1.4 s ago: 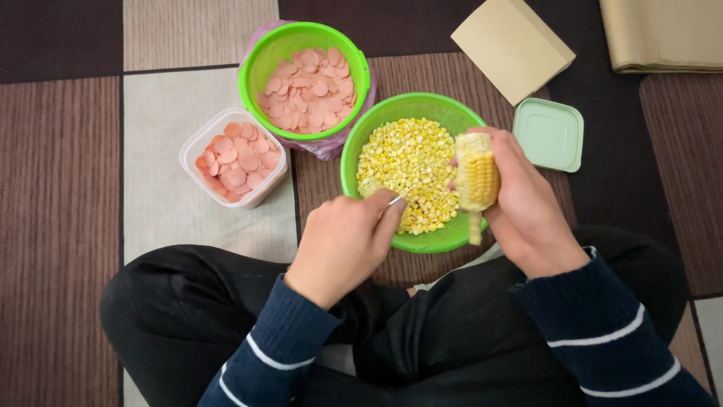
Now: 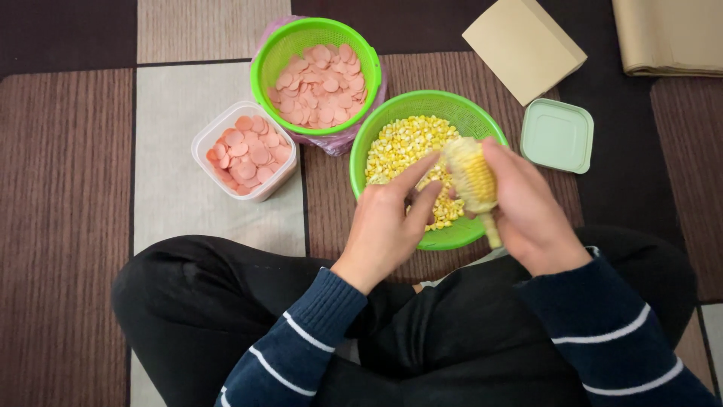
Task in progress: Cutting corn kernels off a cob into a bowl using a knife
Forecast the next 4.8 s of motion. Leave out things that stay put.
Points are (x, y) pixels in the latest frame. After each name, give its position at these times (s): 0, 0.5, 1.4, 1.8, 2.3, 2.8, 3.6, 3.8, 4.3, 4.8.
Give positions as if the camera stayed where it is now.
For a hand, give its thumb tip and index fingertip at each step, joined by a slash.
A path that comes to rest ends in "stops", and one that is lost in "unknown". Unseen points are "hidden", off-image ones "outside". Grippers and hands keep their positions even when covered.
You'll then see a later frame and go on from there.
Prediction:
partly cut corn cob: (473, 179) (491, 169) (478, 177) (478, 172) (482, 169) (444, 189) (476, 170) (490, 166) (490, 168) (480, 171)
kitchen knife with brown handle: (413, 192) (430, 188) (431, 194) (434, 190) (427, 189) (405, 165) (428, 184) (433, 189) stops
left hand: (431, 184)/(436, 159) (425, 205)/(419, 200) (411, 212)/(407, 217) (427, 204)/(413, 215) (419, 201)/(414, 202) (421, 185)/(423, 193) (432, 194)/(429, 175) (423, 204)/(424, 190) (415, 203)/(413, 197) (401, 211)/(403, 213)
right hand: (487, 139)/(460, 151) (504, 120)/(480, 128) (494, 141)/(471, 136) (497, 137)/(471, 128) (502, 133)/(476, 125) (461, 155)/(441, 148) (494, 138)/(469, 132) (511, 126)/(480, 130) (509, 126)/(475, 133) (497, 137)/(477, 134)

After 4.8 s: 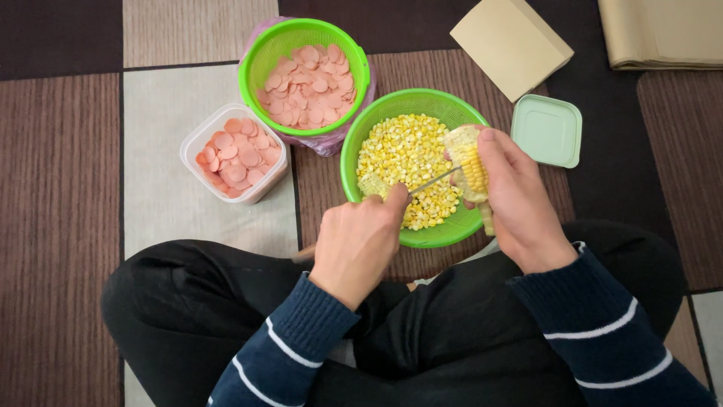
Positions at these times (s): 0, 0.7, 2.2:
partly cut corn cob: (469, 168) (471, 163) (445, 171)
kitchen knife with brown handle: (417, 190) (423, 187) (404, 166)
left hand: (391, 211)/(393, 212) (413, 203)/(406, 206) (417, 179)/(421, 169)
right hand: (483, 134)/(465, 131) (489, 130)/(454, 129) (463, 144)/(443, 138)

